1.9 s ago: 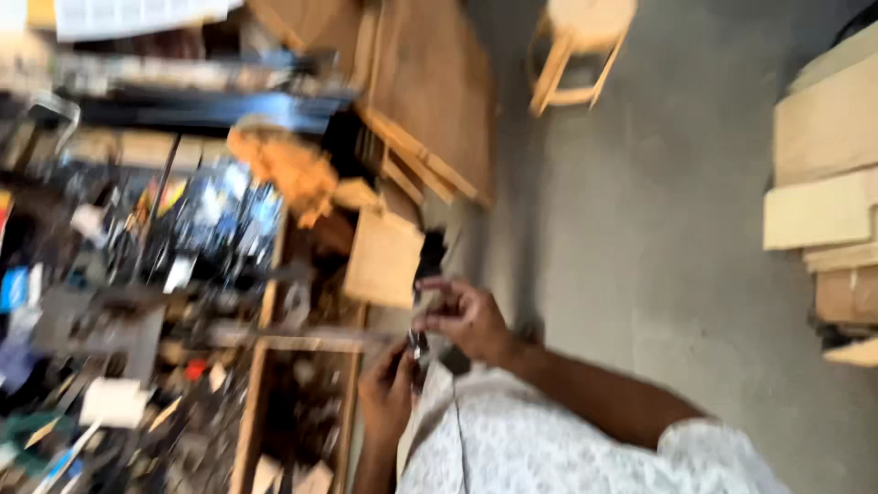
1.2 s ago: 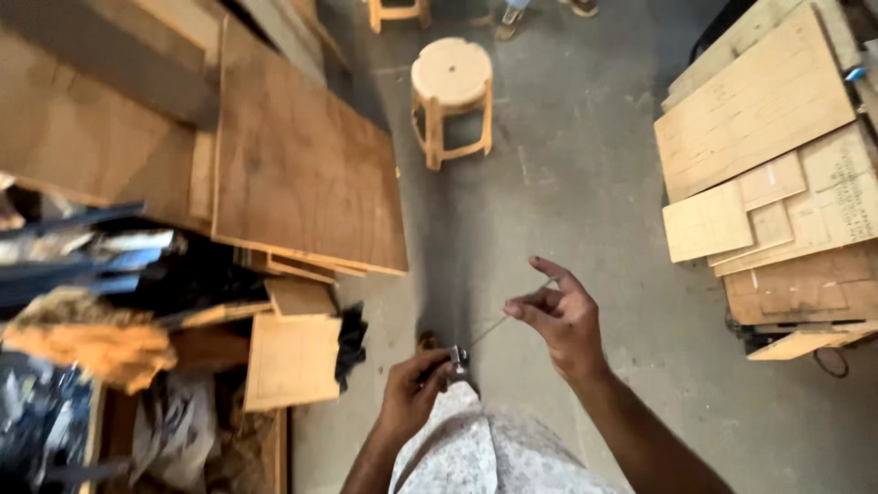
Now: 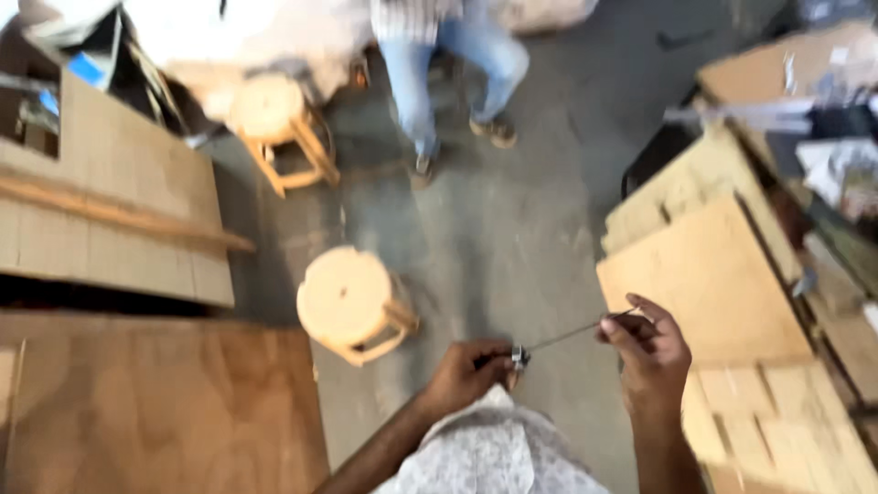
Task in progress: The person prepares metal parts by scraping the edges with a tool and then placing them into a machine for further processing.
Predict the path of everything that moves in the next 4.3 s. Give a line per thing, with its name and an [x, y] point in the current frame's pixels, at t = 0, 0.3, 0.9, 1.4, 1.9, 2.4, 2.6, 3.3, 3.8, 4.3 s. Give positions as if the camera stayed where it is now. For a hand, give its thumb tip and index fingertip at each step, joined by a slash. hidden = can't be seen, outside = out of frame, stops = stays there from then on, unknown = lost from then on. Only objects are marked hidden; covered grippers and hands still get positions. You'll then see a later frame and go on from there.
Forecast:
small metal clamp with black handle: [514, 358] [547, 230] outside outside outside outside outside outside outside outside
thin wire-like saw blade: [579, 331] [606, 188] outside outside hidden hidden hidden hidden hidden outside
left hand: [508, 359]/[517, 352] [542, 230]/[546, 224] outside outside outside outside outside outside outside outside
right hand: [614, 319]/[634, 294] [635, 166]/[643, 144] outside outside outside outside outside outside outside outside

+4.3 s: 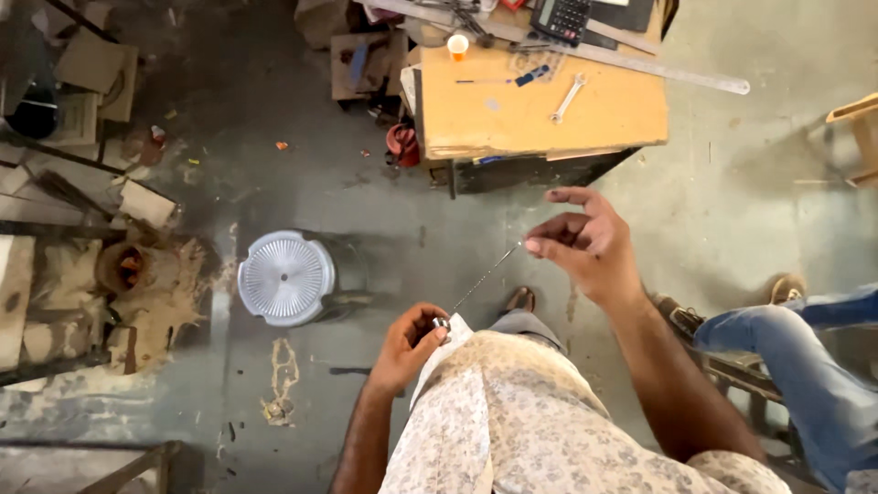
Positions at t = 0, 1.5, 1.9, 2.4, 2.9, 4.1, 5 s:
small metal clamp with black handle: [440, 325] outside outside outside outside outside outside
thin wire-like saw blade: [488, 272] outside outside outside outside hidden hidden
left hand: [444, 331]/[447, 320] outside outside outside outside outside outside
right hand: [537, 244]/[552, 198] outside outside outside outside outside outside

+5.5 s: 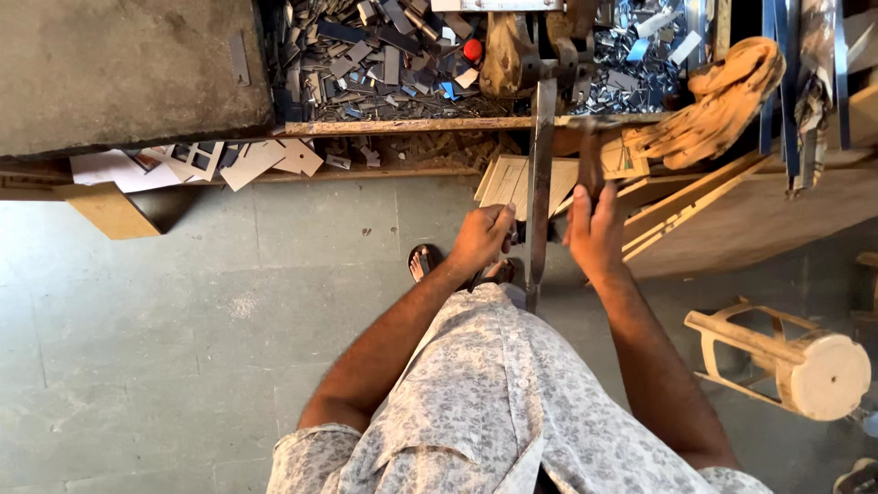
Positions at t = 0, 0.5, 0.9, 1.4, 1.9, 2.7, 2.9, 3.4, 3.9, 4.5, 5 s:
small metal clamp with black handle: [510, 236] [579, 304] [638, 363] [717, 442] outside outside outside outside hidden hidden outside
thin wire-like saw blade: hidden hidden [594, 233] [807, 433] outside outside outside outside hidden hidden hidden
hammer with dark handle: [590, 170] [601, 115] [635, 131] hidden hidden hidden hidden hidden hidden hidden hidden
left hand: [511, 206]/[510, 234] [518, 232]/[513, 244] [560, 274]/[552, 285] [739, 435]/[712, 445] outside outside outside outside outside outside outside
right hand: [574, 196]/[580, 197] [594, 154]/[607, 112] [626, 221]/[631, 202] [872, 455]/outside outside outside outside outside outside outside outside

